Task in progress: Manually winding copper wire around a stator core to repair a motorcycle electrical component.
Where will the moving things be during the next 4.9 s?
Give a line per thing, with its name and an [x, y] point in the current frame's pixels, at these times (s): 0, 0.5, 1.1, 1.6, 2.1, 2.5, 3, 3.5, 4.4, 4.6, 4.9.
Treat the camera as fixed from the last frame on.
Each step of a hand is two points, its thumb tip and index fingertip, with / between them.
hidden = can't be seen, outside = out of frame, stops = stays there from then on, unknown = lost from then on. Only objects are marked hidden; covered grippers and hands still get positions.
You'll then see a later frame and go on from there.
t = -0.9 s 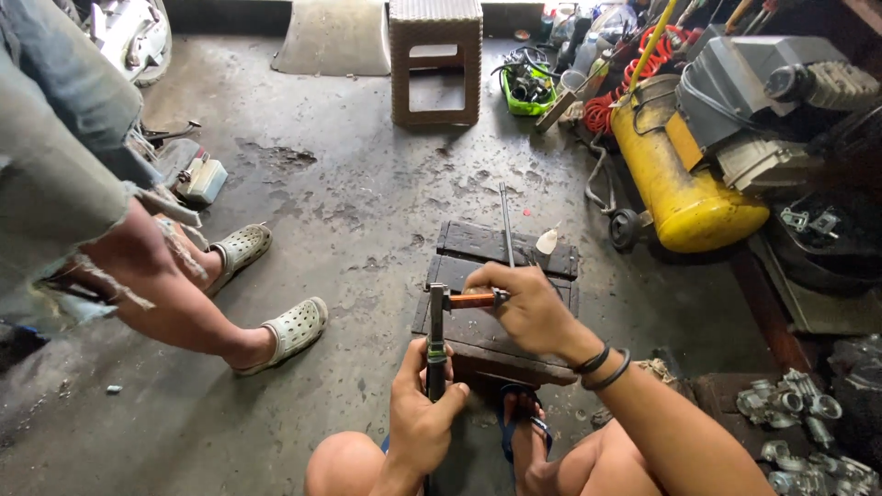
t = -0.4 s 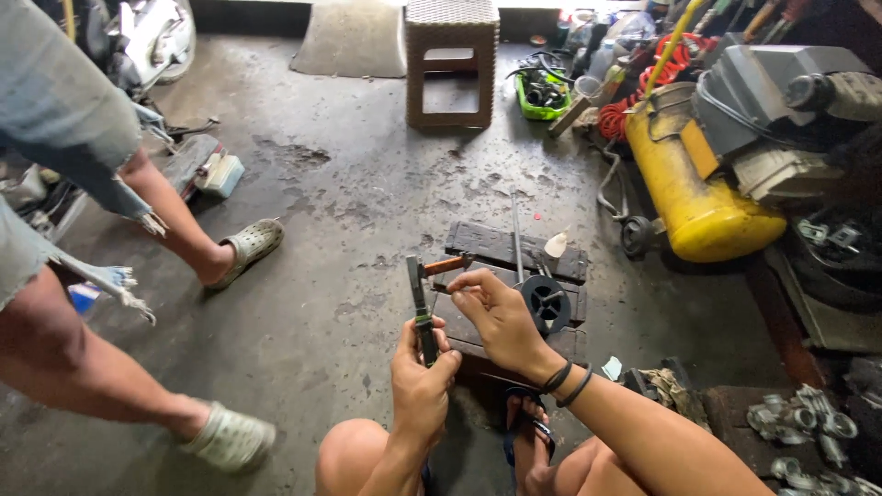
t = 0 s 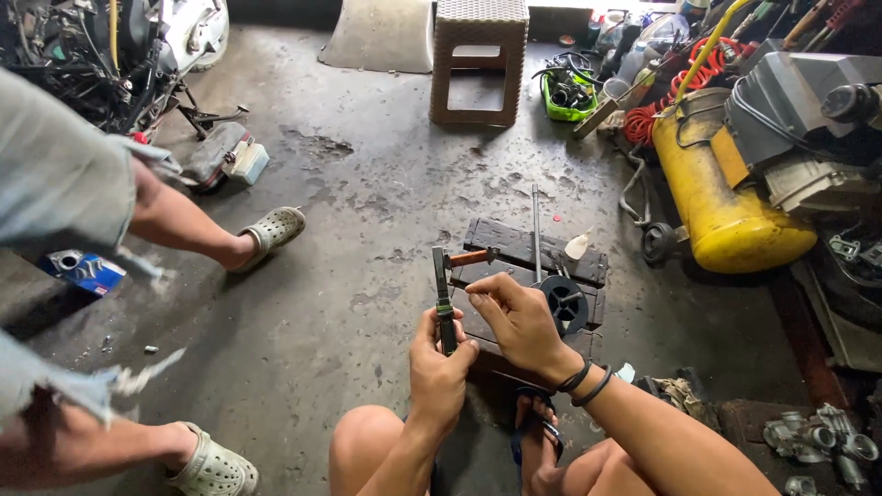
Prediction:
locking pliers with black and green handle: [444, 303] [441, 302] [440, 306] [439, 326] [438, 338] [435, 347] [428, 339] [437, 345] [427, 342] [431, 343] [439, 353]
copper-wound stator core: [470, 258] [467, 258] [469, 260] [475, 280] [474, 295] [477, 301] [467, 293] [468, 300] [467, 293] [470, 295] [476, 306]
thin copper wire strand: [462, 287] [465, 298] [470, 319] [491, 294] [471, 278] [457, 266] [453, 324] [452, 322] [451, 319] [462, 312] [460, 316]
left hand: [472, 338]/[462, 317] [469, 338]/[458, 319] [467, 341]/[457, 322] [462, 361]/[453, 346] [458, 376]/[449, 356] [458, 384]/[449, 361] [453, 377]/[443, 356] [456, 380]/[447, 357] [452, 375]/[441, 354] [453, 375]/[444, 352] [456, 385]/[448, 362]
right hand: [476, 295]/[470, 293] [476, 310]/[474, 304] [479, 329]/[483, 321] [510, 299]/[502, 293] [487, 257]/[482, 258] [461, 259]/[465, 260] [470, 350]/[469, 344] [485, 288]/[479, 284] [465, 340]/[470, 341] [478, 340]/[474, 327] [473, 278]/[479, 275]

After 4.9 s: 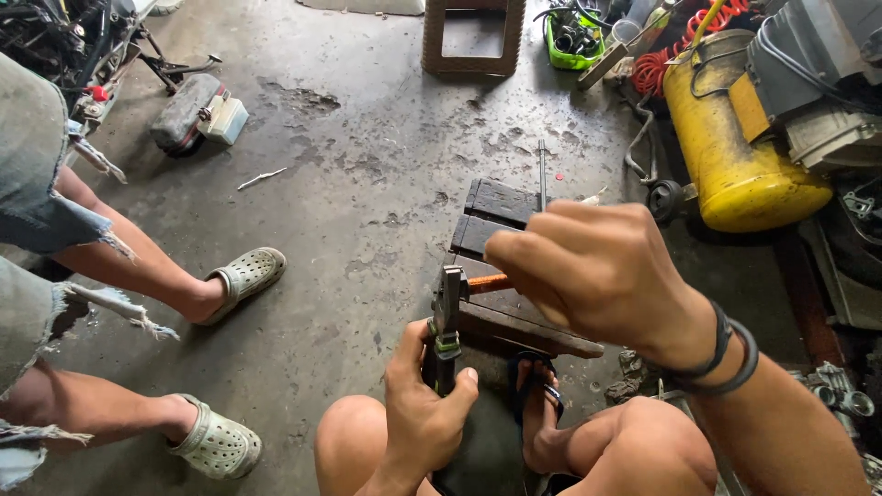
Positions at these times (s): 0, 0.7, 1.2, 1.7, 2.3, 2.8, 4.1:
locking pliers with black and green handle: [448, 333] [436, 324] [441, 329] [448, 337] [434, 317] [440, 325] [443, 322]
copper-wound stator core: [488, 282] [479, 271] [482, 276] [494, 285] [473, 263] [483, 270] [486, 268]
right hand: [495, 259]/[500, 254] [493, 337]/[493, 330] [519, 303]/[508, 282] [480, 227]/[492, 226] [497, 342]/[492, 340] [520, 318]/[513, 298] [506, 329]/[505, 319]

